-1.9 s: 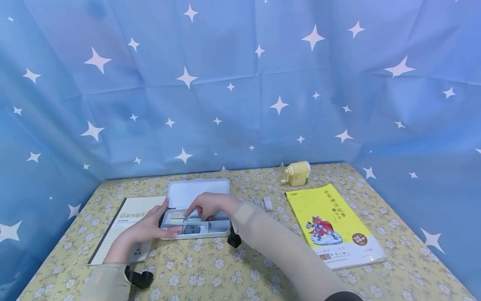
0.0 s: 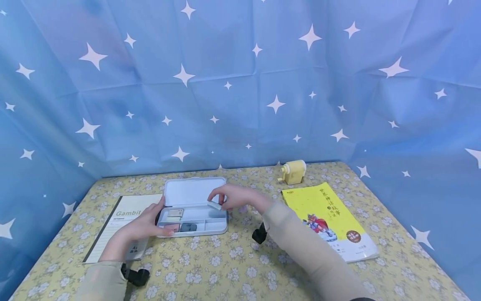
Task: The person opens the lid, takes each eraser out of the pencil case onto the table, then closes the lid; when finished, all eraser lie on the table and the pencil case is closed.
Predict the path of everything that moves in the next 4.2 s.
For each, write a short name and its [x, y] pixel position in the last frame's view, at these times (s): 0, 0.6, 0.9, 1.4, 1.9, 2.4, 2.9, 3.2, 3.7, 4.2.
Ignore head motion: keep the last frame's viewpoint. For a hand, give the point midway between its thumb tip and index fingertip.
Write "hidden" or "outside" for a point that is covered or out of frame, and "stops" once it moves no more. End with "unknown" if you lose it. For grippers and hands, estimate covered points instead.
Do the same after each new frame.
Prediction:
light blue eraser: [214, 205] [241, 197] [251, 196] [265, 196] [274, 197] stops
right hand: [220, 205] [246, 196] [256, 195] [271, 197] [281, 198] [281, 202] [281, 201] [281, 201] [264, 196] [228, 204]

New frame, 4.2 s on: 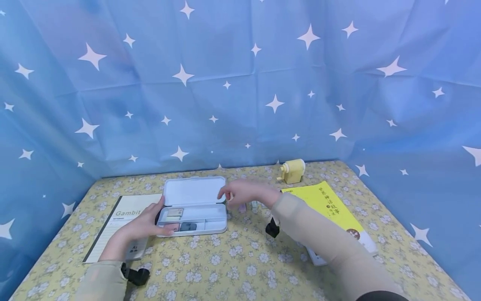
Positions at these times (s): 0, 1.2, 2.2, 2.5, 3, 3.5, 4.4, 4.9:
dark blue-gray eraser: [189, 227] [189, 226] [190, 226] [190, 224] [200, 211] [209, 206] [232, 214] [243, 218]
right hand: [227, 203] [194, 226] [195, 227] [195, 224] [205, 212] [214, 208] [237, 217] [248, 222]

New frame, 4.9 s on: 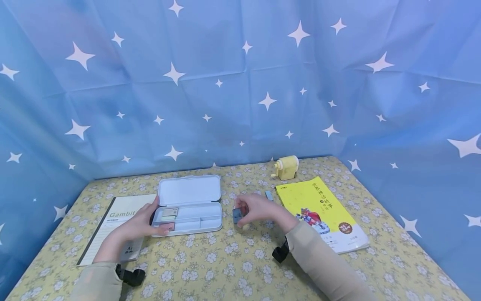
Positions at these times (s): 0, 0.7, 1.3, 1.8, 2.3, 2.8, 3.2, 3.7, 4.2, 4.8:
right hand: [243, 219] [245, 222] [245, 222] [241, 217] [207, 204] [182, 206] [177, 209] [176, 213] stops

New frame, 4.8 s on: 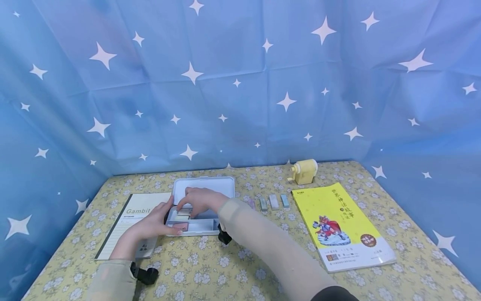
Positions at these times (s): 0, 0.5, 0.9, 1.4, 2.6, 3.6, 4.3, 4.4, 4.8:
grayish white eraser: [184, 211] [188, 210] [191, 208] [197, 207] [234, 206] [265, 212] [267, 219] stops
right hand: [189, 216] [193, 214] [196, 210] [202, 209] [236, 208] [268, 214] [270, 222] stops

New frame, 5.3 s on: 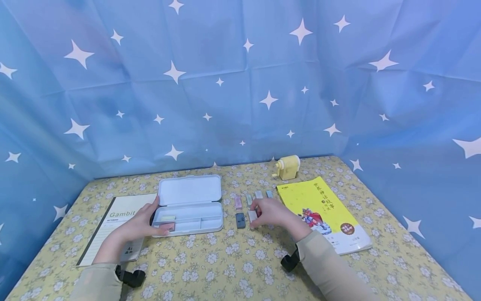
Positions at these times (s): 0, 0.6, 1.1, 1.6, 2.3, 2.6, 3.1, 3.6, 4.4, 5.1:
pale yellow eraser: [169, 217] [169, 217] [169, 217] [169, 217] [169, 217] [169, 217] [169, 217] [167, 217] [169, 215] [181, 206]
right hand: [255, 220] [256, 220] [251, 212] [215, 206] [181, 209] [177, 212] [173, 215] [172, 216] [176, 214] [187, 205]

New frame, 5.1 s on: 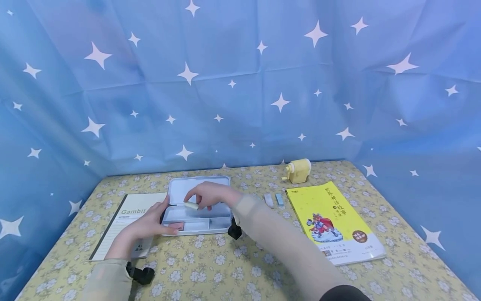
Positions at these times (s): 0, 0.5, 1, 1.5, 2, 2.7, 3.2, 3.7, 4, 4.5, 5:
pale yellow eraser: [191, 206] [203, 201] [224, 200] [245, 205] [264, 211] [274, 216] [274, 217] [274, 218] [275, 220] [275, 220] hidden
right hand: [197, 206] [208, 202] [229, 202] [250, 207] [269, 213] [280, 217] [279, 219] [279, 221] [276, 215] [240, 211] [205, 211]

